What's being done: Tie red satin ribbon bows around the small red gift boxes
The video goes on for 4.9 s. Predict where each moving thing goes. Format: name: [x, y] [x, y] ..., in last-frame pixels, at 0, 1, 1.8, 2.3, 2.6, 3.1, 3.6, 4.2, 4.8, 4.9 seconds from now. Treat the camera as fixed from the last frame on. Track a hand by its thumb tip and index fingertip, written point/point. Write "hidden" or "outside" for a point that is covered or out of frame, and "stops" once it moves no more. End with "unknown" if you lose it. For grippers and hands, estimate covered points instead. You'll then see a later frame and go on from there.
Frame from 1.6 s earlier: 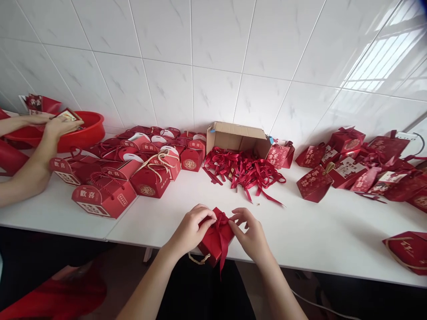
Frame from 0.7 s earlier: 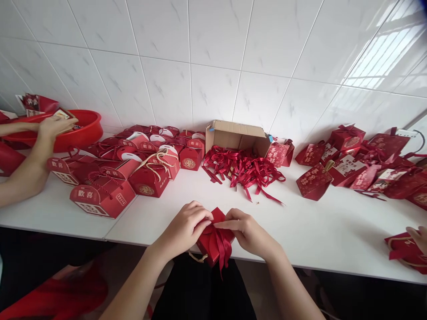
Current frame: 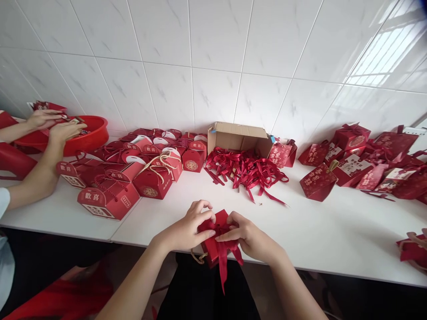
red gift box with satin bow and gold cord: [219, 239] [222, 239] [222, 239] [222, 240] [224, 240] [224, 241] [225, 243] [223, 245] [298, 167] [298, 167]
left hand: [212, 232]/[212, 229] [222, 223]/[212, 231] [222, 226]/[220, 228] [225, 227]/[220, 231] [223, 225]/[215, 234] [226, 227]/[215, 235] [224, 227]/[221, 224] [194, 234]/[204, 228] [206, 241]/[206, 234] [207, 242]/[207, 234]
right hand: [231, 233]/[213, 239] [234, 222]/[232, 222] [237, 222]/[235, 223] [237, 216]/[235, 224] [238, 215]/[235, 221] [242, 217]/[239, 225] [251, 219]/[242, 223] [231, 272]/[236, 214] [303, 230]/[315, 225] [302, 230]/[310, 226]

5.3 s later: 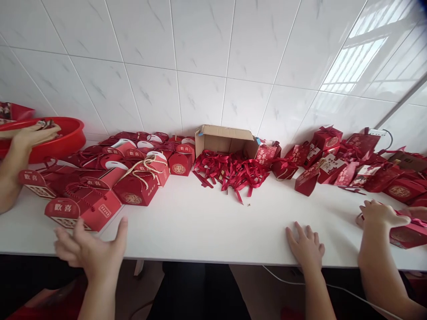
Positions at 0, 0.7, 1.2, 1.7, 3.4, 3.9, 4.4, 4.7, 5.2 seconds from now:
red gift box with red cord handles: [84, 209] [86, 210] [85, 207] [83, 207] hidden [162, 225] [196, 213] [201, 219] [201, 220]
red satin ribbon: hidden hidden [243, 168] [266, 143] [228, 185] [274, 162] [258, 202] [246, 232] [241, 228]
left hand: [131, 219]/[88, 216] [129, 223]/[101, 210] stops
right hand: [289, 229]/[296, 224] [267, 192]/[279, 186] [237, 169]/[241, 168] [261, 138]/[264, 137] [222, 185]/[224, 187] [290, 156]/[278, 151] unknown

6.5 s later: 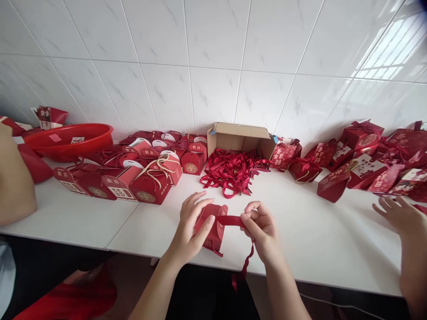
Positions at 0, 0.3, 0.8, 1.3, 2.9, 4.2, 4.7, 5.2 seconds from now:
red satin ribbon: [244, 226] [235, 240] [237, 252] [242, 242] hidden [217, 232] [216, 228] [207, 223]
left hand: [209, 216]/[215, 207] [213, 234]/[212, 240] [216, 237]/[217, 241] [211, 219]/[216, 214] [195, 223]/[191, 218] [195, 215]/[195, 217] [179, 219]/[177, 224] unknown
right hand: [243, 213]/[247, 214] [238, 231]/[239, 224] [228, 236]/[235, 253] [232, 213]/[242, 230] unknown

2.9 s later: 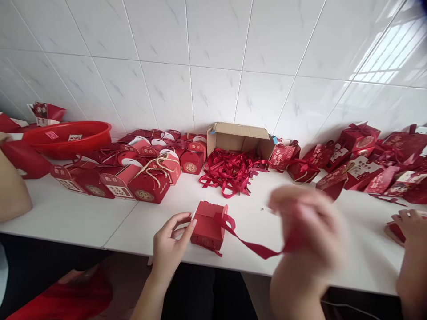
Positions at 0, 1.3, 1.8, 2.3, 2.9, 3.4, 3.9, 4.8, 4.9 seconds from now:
red satin ribbon: hidden [216, 230] [216, 227] [207, 221] [198, 215] [196, 218] [208, 216] [204, 218] [203, 219]
left hand: [194, 221]/[190, 217] [195, 214]/[195, 216] [178, 218]/[176, 223] unknown

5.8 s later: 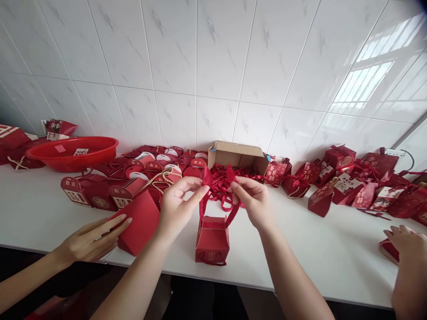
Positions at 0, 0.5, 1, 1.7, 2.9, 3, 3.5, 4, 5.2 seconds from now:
red satin ribbon: [214, 224] [217, 210] [218, 202] [212, 228] [211, 230] [214, 231] [213, 228] [212, 222] [210, 223]
left hand: [208, 187]/[202, 185] [213, 200]/[211, 178] [209, 192]/[204, 173] [188, 226]/[186, 221] [199, 228]/[194, 222] [209, 231]/[205, 220] [202, 226]/[200, 216] [198, 224]/[190, 237] [205, 228]/[201, 225]
right hand: [233, 185]/[228, 184] [222, 200]/[215, 207] [233, 197]/[222, 193] [257, 230]/[254, 223] [233, 228]/[236, 245] [230, 228]/[233, 243] [215, 228]/[211, 233] [211, 222]/[207, 222] [209, 226]/[212, 223]

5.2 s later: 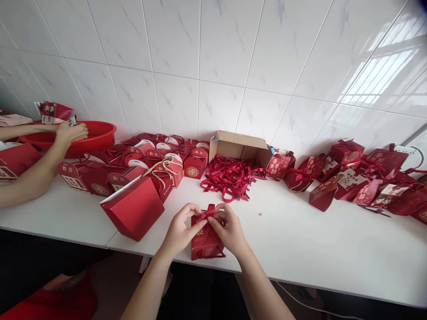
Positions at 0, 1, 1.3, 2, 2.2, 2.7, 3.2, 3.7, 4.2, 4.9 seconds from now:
red gift box with red cord handles: [207, 236] [206, 240] [208, 238] [205, 245] stops
red satin ribbon: [210, 213] [207, 215] [210, 215] [211, 229] [211, 231] [209, 234] [211, 236] [212, 234] [212, 234] [212, 230]
left hand: [205, 219]/[201, 216] [205, 217]/[203, 212] [207, 225]/[209, 220] [203, 227]/[206, 227] [203, 227]/[207, 229] [197, 225]/[202, 224] [202, 220]/[206, 223] [203, 230]/[207, 228] [202, 229]/[205, 232] [211, 223]/[200, 226]
right hand: [209, 217]/[213, 214] [208, 222]/[206, 231] [211, 219]/[207, 226] [218, 227]/[216, 222] [212, 217]/[212, 207] [221, 229]/[203, 232] [223, 231]/[202, 236] [222, 232]/[202, 239] [221, 233]/[202, 239] [221, 224]/[219, 224]

